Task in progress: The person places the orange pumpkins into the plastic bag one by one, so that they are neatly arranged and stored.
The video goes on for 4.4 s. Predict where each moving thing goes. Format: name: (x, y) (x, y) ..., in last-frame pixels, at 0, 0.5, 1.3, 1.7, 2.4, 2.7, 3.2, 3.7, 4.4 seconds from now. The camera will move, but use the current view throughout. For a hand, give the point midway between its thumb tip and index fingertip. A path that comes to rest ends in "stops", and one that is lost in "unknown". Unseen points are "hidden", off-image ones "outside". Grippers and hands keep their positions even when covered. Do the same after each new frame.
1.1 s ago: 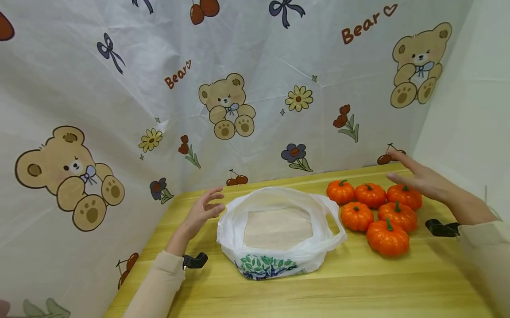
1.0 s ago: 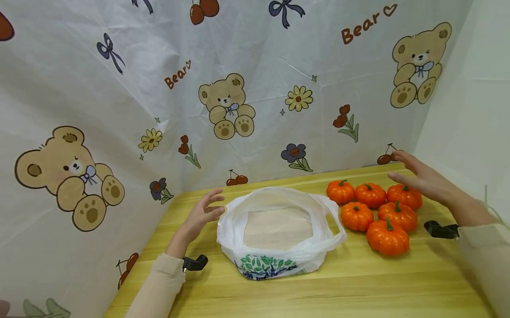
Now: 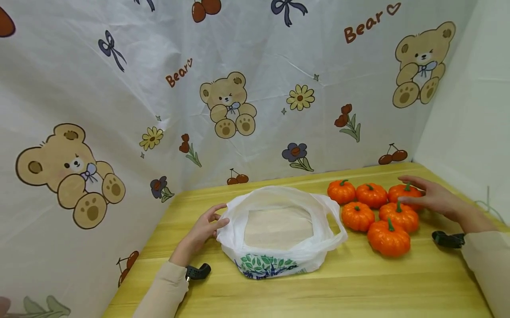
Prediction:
small orange pumpkin: (404, 195) (405, 195) (393, 177) (373, 174) (322, 180) (307, 182) (279, 189) (263, 202) (256, 212)
right hand: (404, 189) (407, 190) (394, 171) (374, 167) (322, 173) (307, 176) (278, 184) (262, 199) (254, 211)

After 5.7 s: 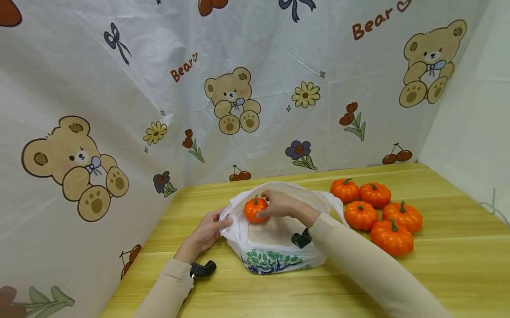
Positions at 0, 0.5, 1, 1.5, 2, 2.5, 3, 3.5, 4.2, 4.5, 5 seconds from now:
small orange pumpkin: (403, 216) (403, 216) (403, 216) (403, 216) (403, 216) (403, 216) (403, 216) (403, 216) (406, 214) (404, 206) (388, 197)
right hand: (262, 208) (271, 206) (296, 205) (322, 206) (355, 201) (388, 195) (405, 205) (405, 215) (407, 211) (406, 202) (391, 193)

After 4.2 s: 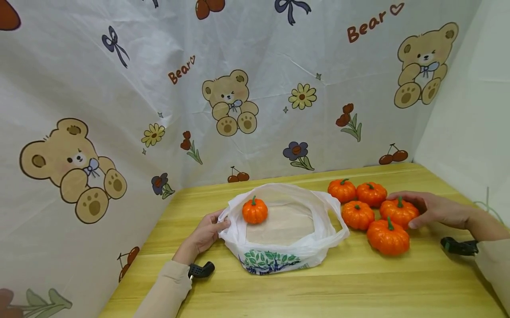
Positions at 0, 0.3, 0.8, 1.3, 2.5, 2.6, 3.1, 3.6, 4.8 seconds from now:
small orange pumpkin: (399, 212) (397, 204) (381, 195) (349, 189) (293, 195) (292, 195) (281, 197) (276, 200) (278, 206)
right hand: (403, 210) (402, 201) (387, 192) (353, 186) (294, 191) (293, 192) (281, 196) (277, 200) (283, 204)

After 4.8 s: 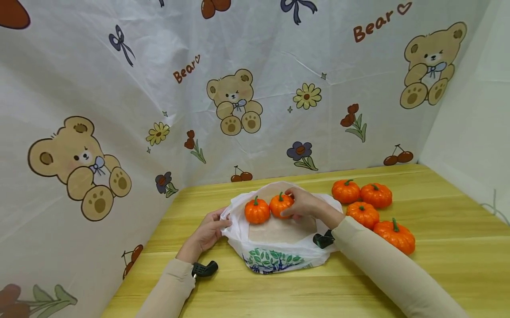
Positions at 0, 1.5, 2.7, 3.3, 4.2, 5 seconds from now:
small orange pumpkin: (395, 238) (395, 238) (395, 238) (395, 238) (396, 239) (365, 219)
right hand: (287, 204) (316, 210) (391, 223) (398, 237) (399, 237) (368, 215)

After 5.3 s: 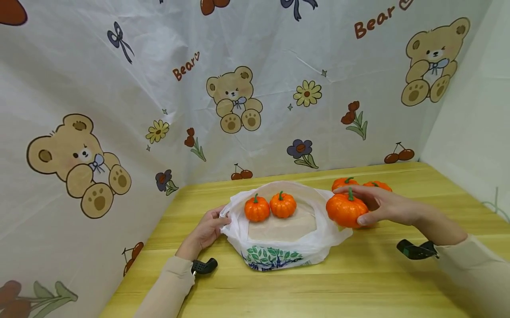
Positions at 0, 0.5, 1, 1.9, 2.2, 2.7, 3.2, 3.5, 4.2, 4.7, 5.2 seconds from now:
small orange pumpkin: (347, 209) (326, 198) (308, 199) (306, 201) (305, 203) (306, 209) stops
right hand: (352, 206) (329, 196) (309, 197) (307, 200) (308, 203) (309, 209) (312, 207) (314, 204) (332, 192) (352, 197) (357, 204)

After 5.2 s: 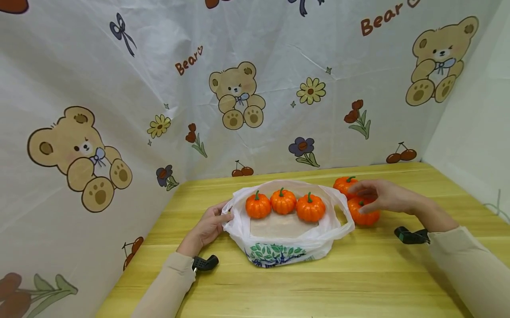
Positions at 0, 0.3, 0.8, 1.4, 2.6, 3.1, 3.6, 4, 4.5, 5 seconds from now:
small orange pumpkin: (363, 212) (363, 212) (363, 213) (368, 204) (329, 190) (306, 196) (286, 202) (274, 209) (264, 218) (262, 225)
right hand: (359, 204) (360, 210) (362, 216) (366, 205) (325, 189) (302, 195) (284, 202) (274, 211) (267, 219) (266, 226)

